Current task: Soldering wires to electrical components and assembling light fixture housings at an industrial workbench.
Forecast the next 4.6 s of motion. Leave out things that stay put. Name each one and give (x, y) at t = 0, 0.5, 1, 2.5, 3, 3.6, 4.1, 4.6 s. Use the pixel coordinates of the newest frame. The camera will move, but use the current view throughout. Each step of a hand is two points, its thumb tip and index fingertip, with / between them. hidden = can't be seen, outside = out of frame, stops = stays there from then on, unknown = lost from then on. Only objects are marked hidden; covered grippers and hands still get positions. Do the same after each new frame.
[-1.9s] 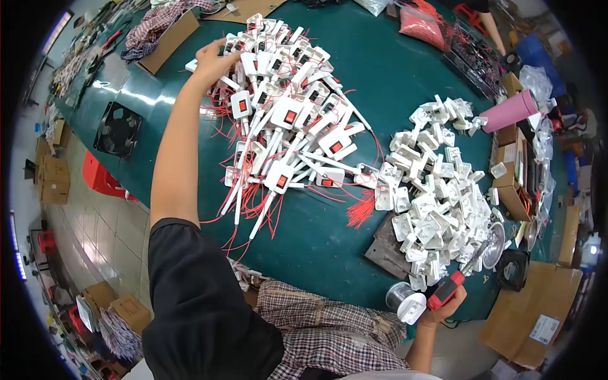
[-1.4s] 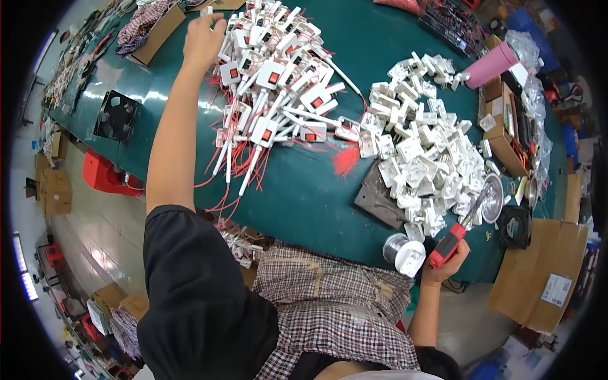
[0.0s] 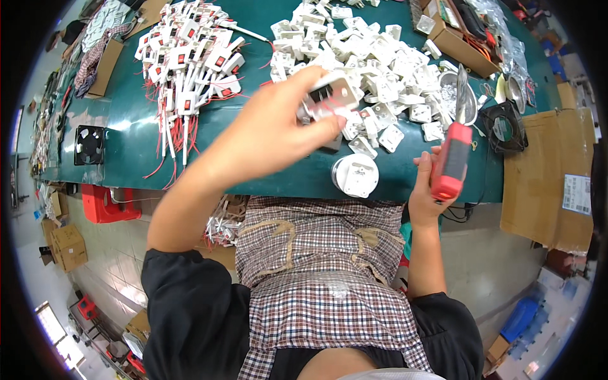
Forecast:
red soldering gun: (454, 154) (453, 170) (445, 156) (463, 230) (440, 261) (436, 258) (442, 260) (442, 258)
white switch housing with red wires: (329, 95) (358, 151) (364, 175) (339, 175) stops
left hand: (339, 123)/(333, 87) (358, 163)/(364, 132) (352, 204)/(369, 156) (348, 175)/(339, 169) stops
right hand: (425, 157)/(439, 149) (378, 185)/(403, 155) (370, 181)/(398, 151) (417, 256)/(432, 217) (403, 273)/(408, 259) (401, 267)/(408, 257) (406, 269)/(411, 259) (406, 267)/(412, 259)

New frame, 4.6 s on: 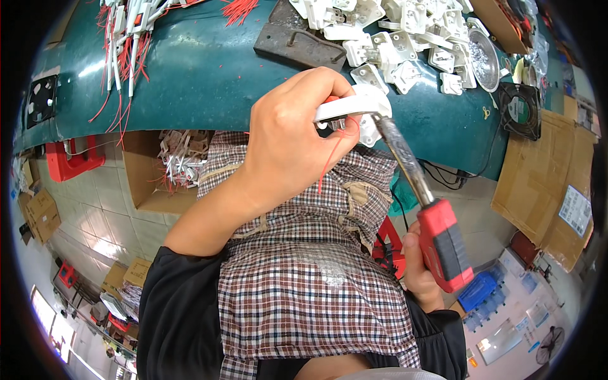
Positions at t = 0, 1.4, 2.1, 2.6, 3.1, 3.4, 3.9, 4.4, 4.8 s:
red soldering gun: (442, 236) (475, 174) (435, 148) (434, 151) (486, 225) (472, 237) (465, 229) (467, 236) (527, 273)
white switch housing with red wires: (344, 108) hidden (326, 92) (333, 91) (338, 97) (340, 97) stops
left hand: (354, 113)/(345, 101) (332, 114)/(380, 60) (343, 132)/(367, 122) (353, 127)/(356, 120) (352, 128)/(352, 126) (355, 129)/(356, 126) stops
right hand: (400, 237)/(407, 229) (342, 170)/(424, 128) (364, 135)/(405, 121) (376, 149)/(409, 134) (436, 224)/(459, 199) (434, 243)/(442, 227) (427, 240)/(438, 227) (439, 243)/(445, 234) (492, 263)/(504, 247)

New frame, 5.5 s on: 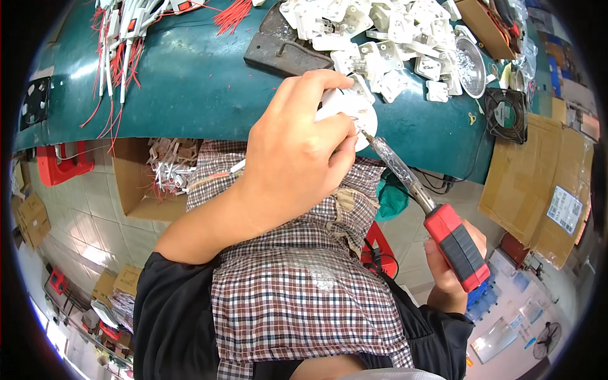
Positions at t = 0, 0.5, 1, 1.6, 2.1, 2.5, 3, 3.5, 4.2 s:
red soldering gun: (453, 240) (453, 237) (511, 216) (404, 81) (459, 115) (482, 145) (459, 250) (448, 238) (480, 250)
white switch housing with red wires: (330, 104) (331, 104) (329, 105) (325, 102) (303, 101) (321, 105) stops
white square plug plate: (392, 85) (392, 85) (392, 85) (404, 93) (416, 100) (398, 93) stops
left hand: (344, 139)/(344, 134) (344, 138)/(346, 134) (343, 139)/(345, 134) (342, 137)/(342, 130) (332, 143)/(330, 137) (341, 136)/(340, 132) stops
right hand: (424, 245)/(434, 233) (425, 241)/(433, 232) (465, 207)/(476, 191) (382, 102)/(419, 85) (401, 117)/(442, 102) (431, 145)/(455, 131) (419, 251)/(431, 239) (412, 239)/(422, 233) (436, 240)/(445, 233)

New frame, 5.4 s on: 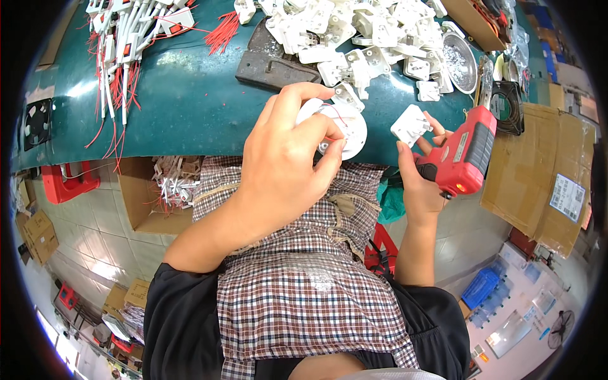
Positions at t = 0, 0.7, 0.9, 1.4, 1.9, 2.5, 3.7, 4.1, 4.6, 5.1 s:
red soldering gun: (468, 147) (435, 155) (421, 146) (395, 142) (382, 139) (381, 141) (425, 134) (421, 135) (462, 227) (432, 244)
white switch housing with red wires: (309, 111) (285, 101) (182, 141) hidden hidden hidden hidden hidden hidden hidden
white switch housing with red wires: hidden hidden hidden hidden hidden outside (306, 120) (302, 133) (309, 129) (311, 136)
white square plug plate: (349, 131) (344, 124) (223, 167) hidden hidden hidden hidden hidden hidden hidden
white square plug plate: (410, 125) (375, 144) (361, 139) (353, 142) (338, 135) (341, 135) (347, 140) stops
left hand: (331, 141)/(331, 137) (329, 138)/(323, 131) (213, 173)/(207, 167) (153, 141)/(148, 137) (134, 23)/(122, 26) (133, 1)/outside (339, 141)/(326, 115) (326, 143)/(310, 124) (330, 131)/(312, 116) (331, 129)/(314, 119)
right hand: (396, 145)/(436, 133) (360, 165)/(399, 133) (346, 158)/(387, 124) (343, 157)/(379, 118) (331, 159)/(371, 118) (335, 160)/(376, 123) (341, 154)/(383, 119) (352, 158)/(386, 123) (410, 250)/(432, 201) (385, 250)/(395, 235)

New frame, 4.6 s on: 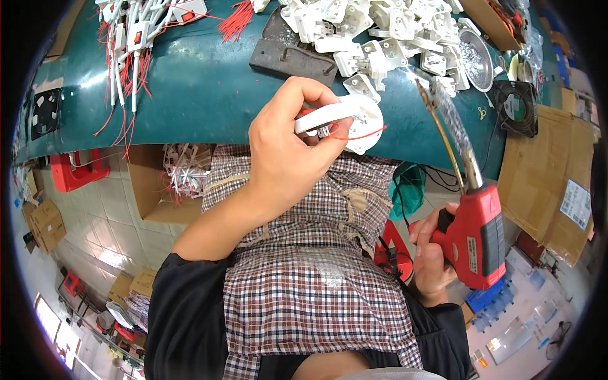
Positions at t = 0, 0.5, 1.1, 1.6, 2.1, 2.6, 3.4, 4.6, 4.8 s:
red soldering gun: (477, 228) (444, 244) (437, 236) (439, 240) (441, 236) (442, 236) (439, 238) (494, 220) (503, 173)
white switch housing with red wires: (325, 119) (326, 126) (329, 125) (333, 125) (337, 126) (334, 123) (330, 115) (329, 109) (331, 110)
right hand: (424, 249)/(448, 200) (396, 248)/(407, 233) (392, 239)/(402, 228) (393, 243)/(402, 229) (393, 241)/(401, 228) (392, 242)/(401, 231) (393, 242)/(400, 232) (435, 207)/(454, 183) (407, 166)/(452, 126)

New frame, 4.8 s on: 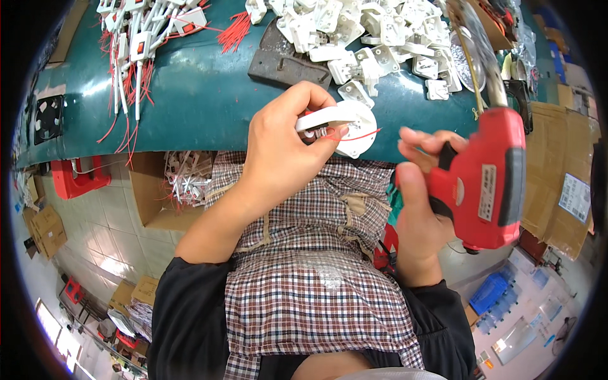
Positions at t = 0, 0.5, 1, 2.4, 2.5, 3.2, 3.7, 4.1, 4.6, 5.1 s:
red soldering gun: (491, 171) (380, 142) (367, 112) (403, 143) (404, 141) (464, 251) (455, 242) (456, 242) (467, 249) (458, 244)
white switch housing with red wires: (326, 119) (286, 124) (297, 111) (328, 118) (328, 117) (329, 113) stops
left hand: (342, 130)/(330, 114) (317, 128)/(306, 116) (300, 125)/(301, 89) (341, 141)/(338, 135) (343, 141)/(339, 136) (344, 142)/(339, 138) (343, 145)/(340, 139) stops
right hand: (398, 169)/(439, 130) (356, 160)/(406, 123) (349, 137)/(391, 110) (349, 155)/(392, 133) (349, 154)/(394, 132) (421, 254)/(431, 238) (419, 244)/(427, 233) (427, 242)/(436, 236) (431, 248)/(443, 240) (429, 244)/(436, 235)

